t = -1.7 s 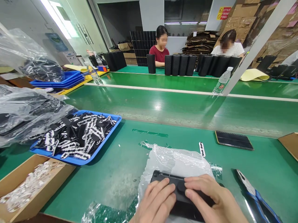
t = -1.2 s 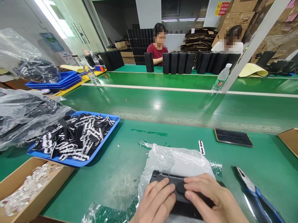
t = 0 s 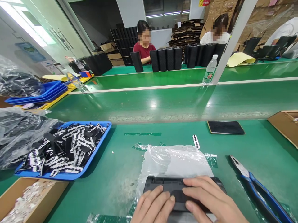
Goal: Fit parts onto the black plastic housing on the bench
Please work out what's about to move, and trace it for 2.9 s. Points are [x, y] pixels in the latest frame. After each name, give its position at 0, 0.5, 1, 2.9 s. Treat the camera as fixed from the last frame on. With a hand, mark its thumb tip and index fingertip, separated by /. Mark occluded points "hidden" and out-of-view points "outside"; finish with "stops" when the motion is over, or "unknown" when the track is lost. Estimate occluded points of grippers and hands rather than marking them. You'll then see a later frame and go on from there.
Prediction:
black plastic housing: [183, 194] [185, 199] [195, 200] [195, 200]
right hand: [191, 201]/[184, 196] [195, 207]/[190, 202] [214, 198]/[207, 192] [216, 198]/[209, 197]

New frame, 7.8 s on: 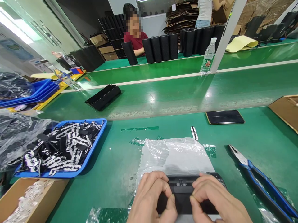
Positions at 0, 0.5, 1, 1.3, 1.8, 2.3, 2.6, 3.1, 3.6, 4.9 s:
black plastic housing: [183, 195] [184, 194] [186, 193] [193, 190] [196, 188] [194, 192] [193, 194] [201, 190] [199, 192] [184, 193]
right hand: [200, 196]/[201, 208] [199, 194]/[198, 196] [210, 186]/[208, 190] [214, 186]/[209, 191] [215, 187]/[211, 193] [213, 201]/[208, 205] [215, 202]/[209, 204] [221, 194]/[217, 196] [220, 196]/[217, 199] [211, 202]/[204, 199]

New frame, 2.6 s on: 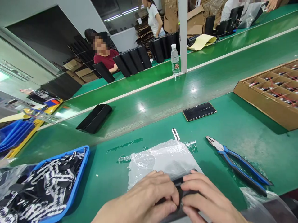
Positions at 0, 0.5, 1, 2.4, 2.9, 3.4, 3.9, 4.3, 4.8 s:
black plastic housing: [170, 199] [174, 194] [174, 196] [163, 202] [163, 203] [163, 203] [158, 196] stops
left hand: [175, 209]/[176, 213] [177, 197]/[173, 208] [176, 200]/[178, 209] unknown
right hand: [190, 201]/[185, 204] [193, 191]/[189, 195] [193, 193]/[189, 198] [187, 202]/[182, 201] [183, 196]/[180, 200] [182, 194]/[180, 199] [172, 193]/[166, 198] [167, 179]/[167, 191] [169, 179]/[167, 189]

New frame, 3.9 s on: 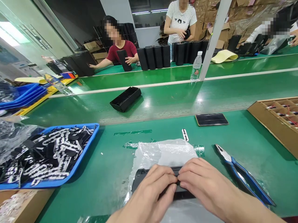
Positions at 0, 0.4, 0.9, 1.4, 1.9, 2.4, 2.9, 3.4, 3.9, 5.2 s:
left hand: [172, 185]/[182, 185] [173, 178]/[182, 180] [171, 175]/[177, 181] [170, 178]/[178, 182] [171, 188]/[180, 187] [171, 178]/[179, 182] [171, 184]/[180, 183] [172, 194]/[180, 187] [170, 181]/[177, 185] [171, 189]/[179, 186]
right hand: [185, 184]/[178, 187] [180, 170]/[180, 181] [182, 171]/[180, 179] [181, 178]/[181, 185] [182, 179]/[183, 188] [192, 195]/[181, 189] [189, 195]/[178, 184] [190, 194]/[180, 189] [190, 192]/[178, 184] [195, 190]/[186, 189]

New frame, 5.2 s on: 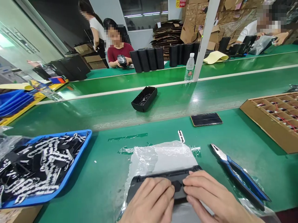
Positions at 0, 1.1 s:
black plastic housing: [168, 188] [177, 192]
left hand: [168, 194]/[176, 190] [182, 196]/[181, 206]
right hand: [193, 193]/[183, 193] [202, 197]/[195, 197]

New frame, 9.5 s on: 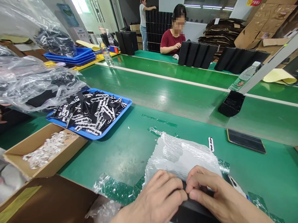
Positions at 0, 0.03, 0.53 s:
right hand: [188, 189]/[192, 200] [188, 189]/[192, 200] [188, 188]/[189, 194]

